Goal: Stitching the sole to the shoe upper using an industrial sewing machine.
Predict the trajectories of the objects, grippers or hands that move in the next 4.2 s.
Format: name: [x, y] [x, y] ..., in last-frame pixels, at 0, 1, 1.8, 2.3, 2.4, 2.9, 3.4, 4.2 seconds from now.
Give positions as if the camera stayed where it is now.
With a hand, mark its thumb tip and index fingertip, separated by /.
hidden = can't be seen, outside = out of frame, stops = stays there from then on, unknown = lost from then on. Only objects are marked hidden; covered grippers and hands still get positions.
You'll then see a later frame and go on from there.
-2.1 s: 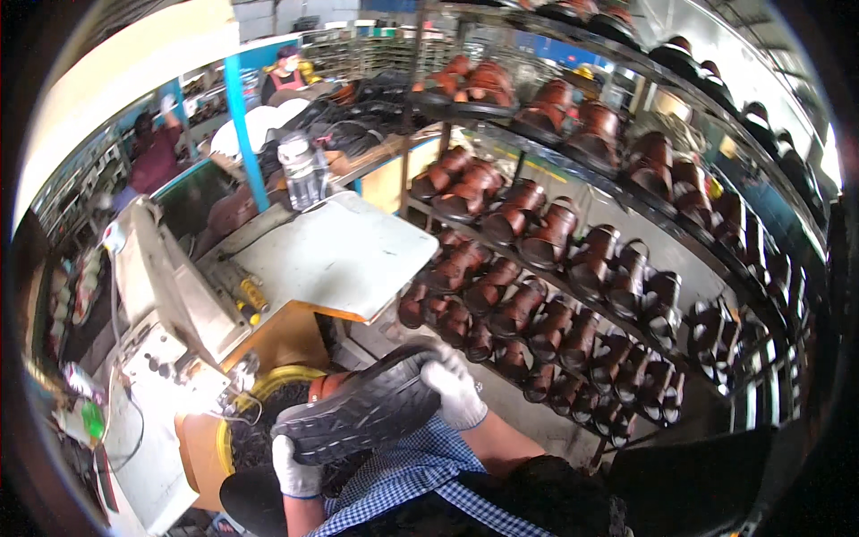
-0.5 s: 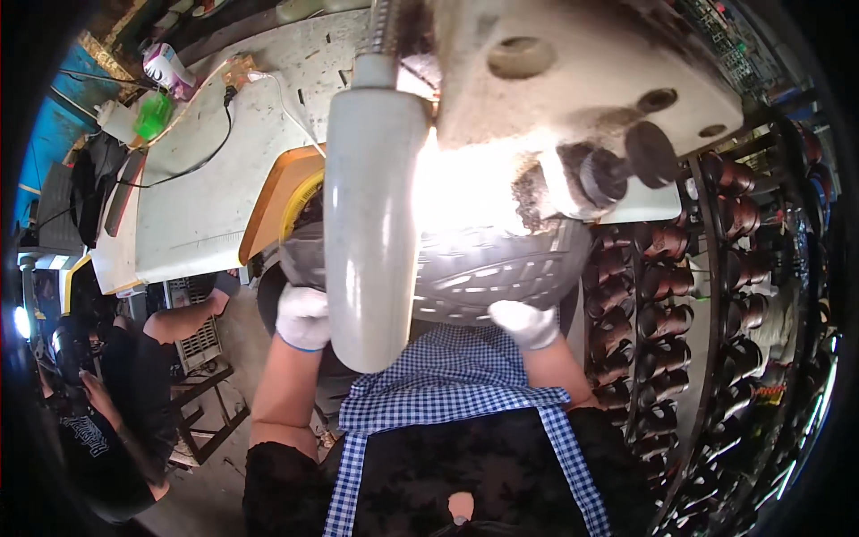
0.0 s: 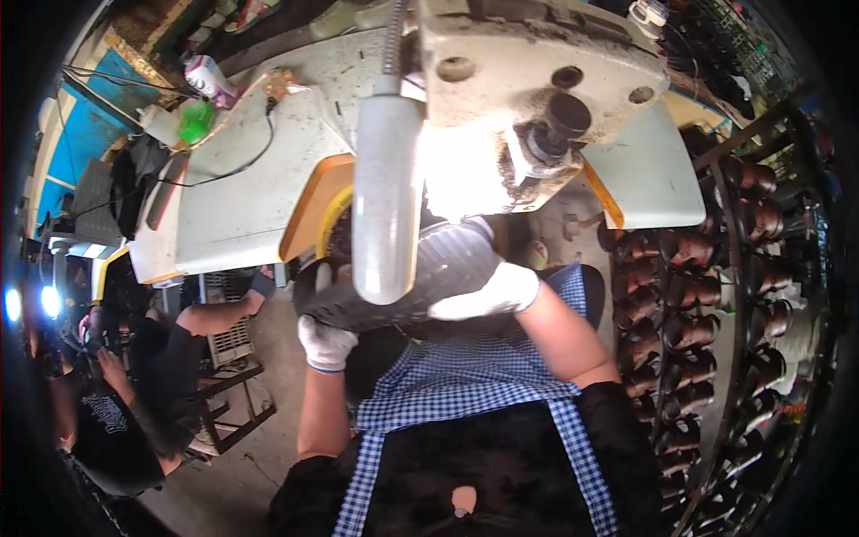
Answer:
brown leather sandal with black sole: [400, 279] [434, 247] [508, 275] [439, 269] [422, 264] [471, 246] [531, 258] [741, 499]
left hand: [304, 319]/[323, 266] [440, 264]/[431, 225] [396, 267]/[399, 240] [302, 255]/[325, 236] [293, 261]/[314, 238] [474, 274]/[452, 212] [425, 256]/[445, 226] [498, 260]/[498, 251]
right hand: [437, 316]/[412, 264] [503, 279]/[508, 236] [614, 244]/[589, 209] [438, 299]/[432, 255] [425, 305]/[421, 252] [481, 277]/[475, 220] [626, 270]/[634, 234] [730, 493]/[735, 504]

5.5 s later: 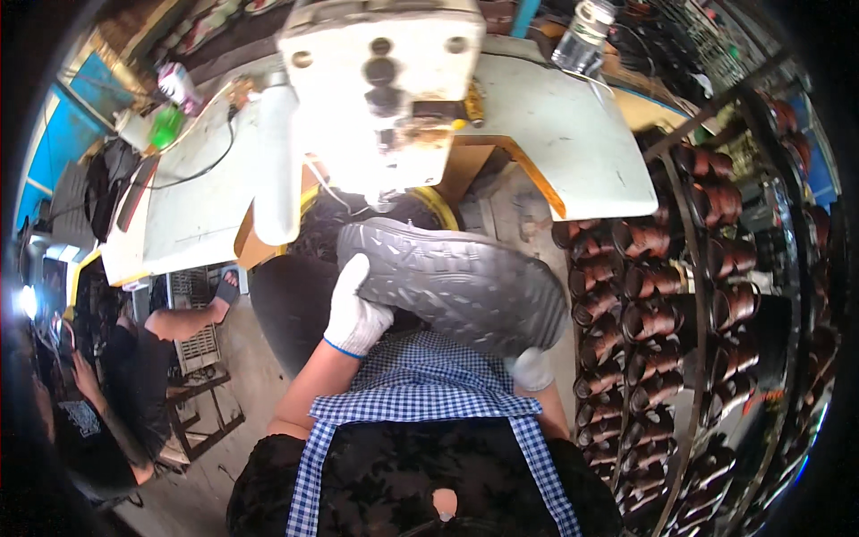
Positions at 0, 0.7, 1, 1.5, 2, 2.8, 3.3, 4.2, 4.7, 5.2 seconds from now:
brown leather sandal with black sole: [454, 285] [474, 254] [437, 255] [360, 242] [357, 258] [391, 257] [395, 249] [410, 236] [387, 241] [365, 248]
left hand: [356, 255]/[381, 240] [388, 291]/[429, 216] [338, 280]/[374, 218] [250, 301]/[290, 255] [346, 244]/[358, 221] [375, 256]/[373, 224] [369, 260]/[374, 229] [314, 246]/[301, 221] [275, 216]/[287, 195] [269, 244]/[273, 225]
right hand: [490, 341]/[498, 305] [560, 297]/[552, 250] [506, 296]/[511, 247] [398, 285]/[394, 226] [379, 274]/[354, 240] [412, 279]/[434, 245] [412, 269]/[432, 214] [574, 230]/[531, 184] [418, 285]/[407, 238] [377, 282]/[366, 233]

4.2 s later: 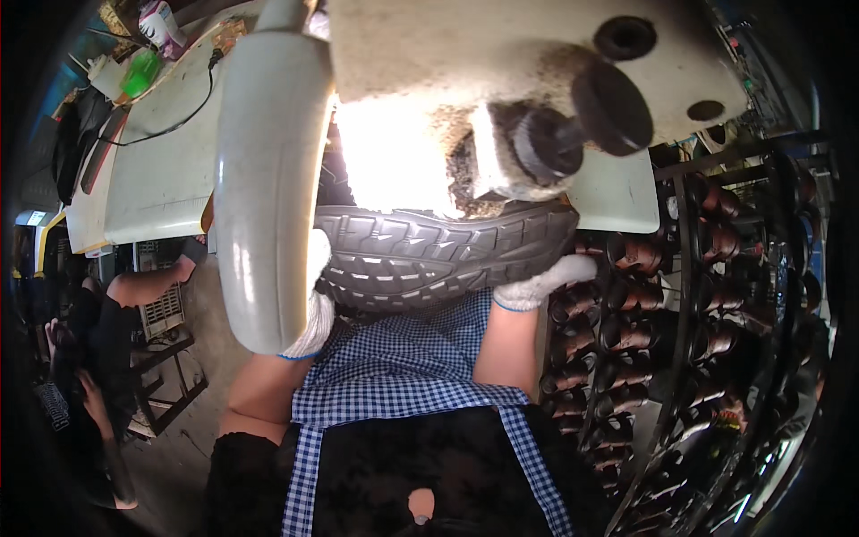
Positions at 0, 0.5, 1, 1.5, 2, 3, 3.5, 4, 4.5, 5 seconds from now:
brown leather sandal with black sole: [436, 255] [401, 258] [373, 249] [391, 253] [340, 248] [439, 245] [459, 265] [697, 451] [685, 462] [703, 468]
brown leather sandal with black sole: hidden hidden hidden hidden hidden hidden hidden [701, 427] [701, 427] [683, 402]
left hand: [303, 237]/[288, 201] [256, 192]/[272, 164] [246, 224]/[253, 197] [270, 260]/[268, 215] [216, 237]/[226, 196] [415, 256]/[396, 194] [334, 238]/[379, 210] [393, 254]/[398, 255] [429, 262]/[438, 258] [483, 303]/[499, 271]
right hand: [592, 253]/[561, 199] [420, 292]/[411, 232] [371, 279]/[367, 226] [434, 271]/[450, 203] [352, 272]/[370, 220] [493, 255]/[521, 203] [552, 304]/[559, 261] [642, 473]/[658, 480] [649, 441]/[675, 444] [643, 448]/[665, 449]

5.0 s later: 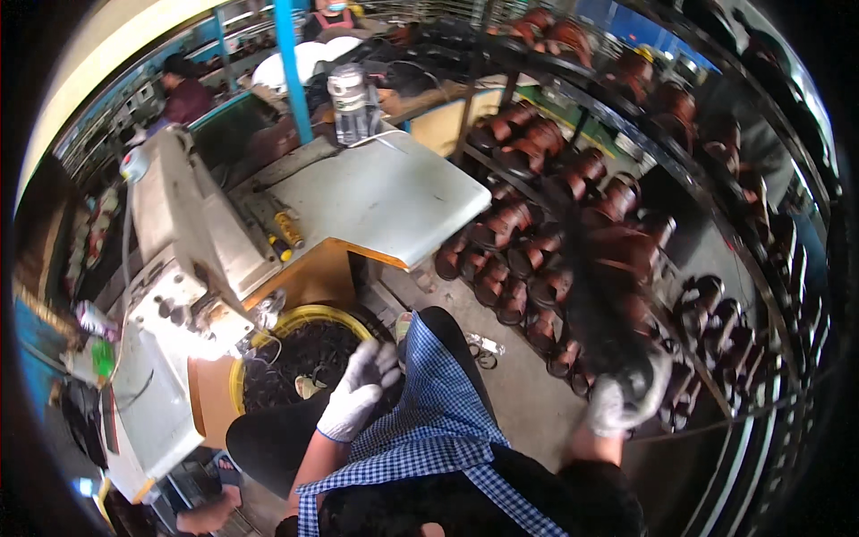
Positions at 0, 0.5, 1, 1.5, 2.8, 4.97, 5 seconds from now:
brown leather sandal with black sole: [604, 289] [340, 393] [358, 343] [301, 381] [301, 387] [283, 377] [285, 375]
left hand: [368, 376]/[375, 346] [282, 428]/[295, 381] [306, 411]/[301, 347] [241, 432]/[239, 380] [265, 394]/[257, 379] [263, 407]/[242, 369] [282, 403]/[251, 356]
right hand: [610, 357]/[635, 336] [410, 396]/[384, 339] [426, 334]/[410, 287] [354, 388]/[332, 337] [321, 392]/[318, 359] [296, 396]/[280, 361] [298, 393]/[285, 357]

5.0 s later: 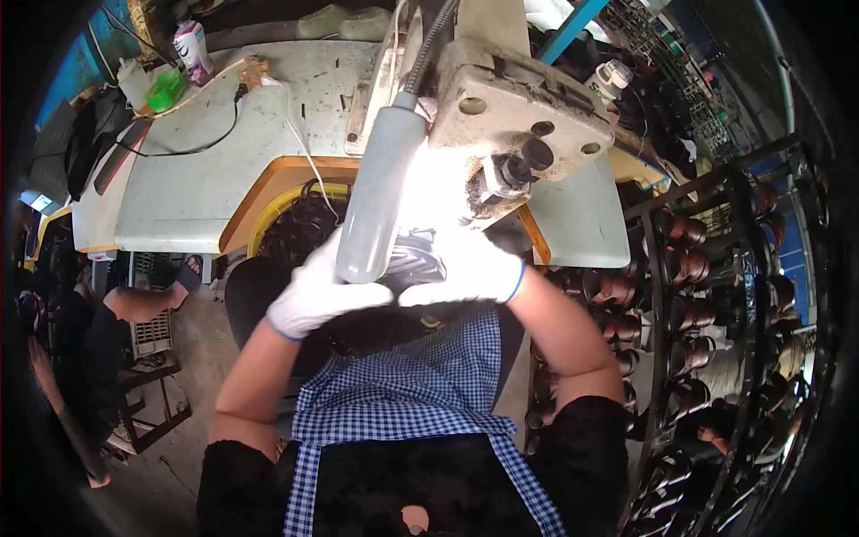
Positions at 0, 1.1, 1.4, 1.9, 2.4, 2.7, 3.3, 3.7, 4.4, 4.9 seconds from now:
brown leather sandal with black sole: [407, 275] [545, 344] [688, 463] [685, 445] hidden hidden hidden hidden hidden hidden
brown leather sandal with black sole: hidden hidden [705, 416] [685, 404] [551, 355] [426, 335] [486, 294] [465, 303] [365, 294] [386, 312]
left hand: [384, 301]/[379, 225] [388, 315]/[406, 288] [411, 304]/[413, 292] [422, 319]/[429, 310] [433, 330]/[453, 308] [341, 300]/[367, 283] [431, 335]/[443, 260] [395, 315]/[413, 251] [231, 314]/[269, 264] [350, 275]/[363, 253]
right hand: [398, 298]/[401, 249] [610, 387]/[611, 362] [663, 462]/[677, 472] [649, 419]/[676, 414] [591, 411]/[601, 387] [452, 402]/[465, 338] [548, 334]/[538, 292] [522, 352]/[521, 302] [394, 326]/[377, 263] [399, 306]/[381, 255]

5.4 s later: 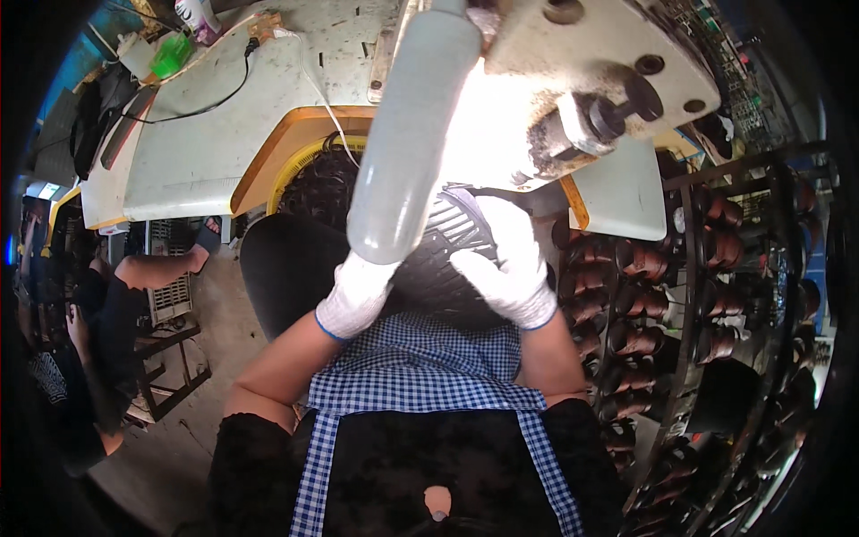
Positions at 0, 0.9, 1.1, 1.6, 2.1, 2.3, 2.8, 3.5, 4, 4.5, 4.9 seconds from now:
brown leather sandal with black sole: [443, 255] [467, 241] [455, 236] [378, 232] [427, 235] [441, 237] [426, 243] [369, 238] [429, 244] [425, 247] [441, 235]
left hand: [397, 238]/[402, 207] [346, 216]/[339, 185] [327, 209]/[324, 178] [241, 196]/[261, 177] [408, 254]/[397, 183] [413, 272]/[402, 195] [334, 274]/[316, 222] [286, 258]/[276, 214] [404, 243]/[398, 189] [397, 242]/[384, 178] [432, 254]/[418, 191]
right hand: [454, 257]/[479, 203] [589, 233]/[567, 184] [541, 209]/[520, 168] [378, 274]/[382, 226] [437, 252]/[457, 215] [450, 263]/[456, 226] [460, 257]/[466, 196] [380, 267]/[392, 213] [416, 269]/[423, 218] [402, 267]/[412, 215] [431, 261]/[429, 212]

